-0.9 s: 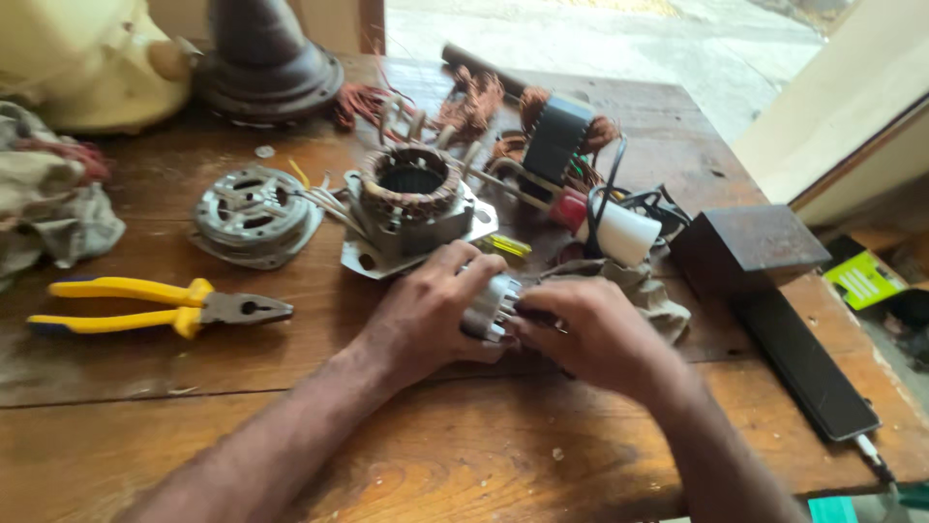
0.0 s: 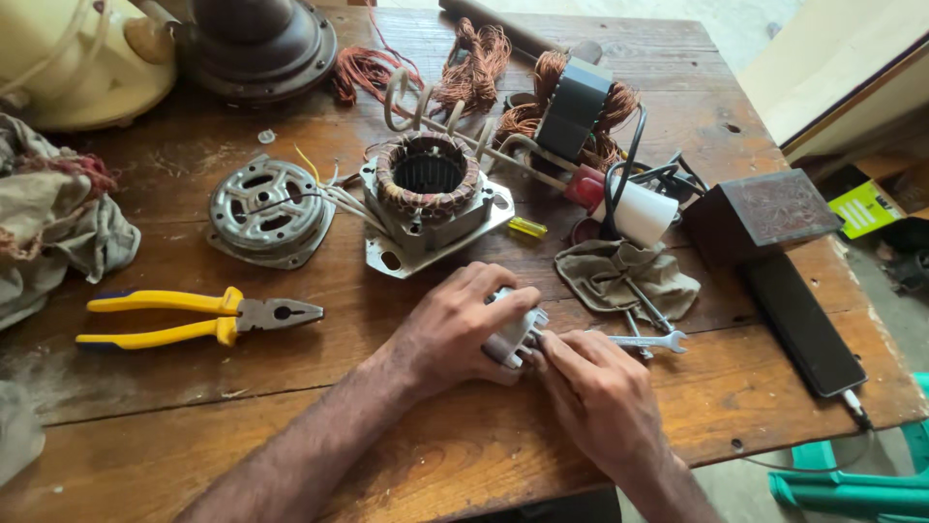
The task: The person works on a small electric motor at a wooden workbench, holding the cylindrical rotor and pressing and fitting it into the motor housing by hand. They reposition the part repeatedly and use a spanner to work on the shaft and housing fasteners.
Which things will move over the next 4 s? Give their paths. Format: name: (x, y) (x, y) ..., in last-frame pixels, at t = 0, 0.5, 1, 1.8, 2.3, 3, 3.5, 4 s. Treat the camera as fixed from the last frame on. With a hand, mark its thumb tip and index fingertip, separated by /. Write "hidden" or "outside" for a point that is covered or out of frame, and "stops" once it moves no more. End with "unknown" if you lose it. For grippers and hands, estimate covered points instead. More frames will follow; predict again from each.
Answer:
right hand: (544, 366)/(545, 338) (554, 378)/(558, 354) (568, 392)/(573, 371) (539, 376)/(542, 350) (547, 378)/(551, 355) (534, 343)/(546, 315) stops

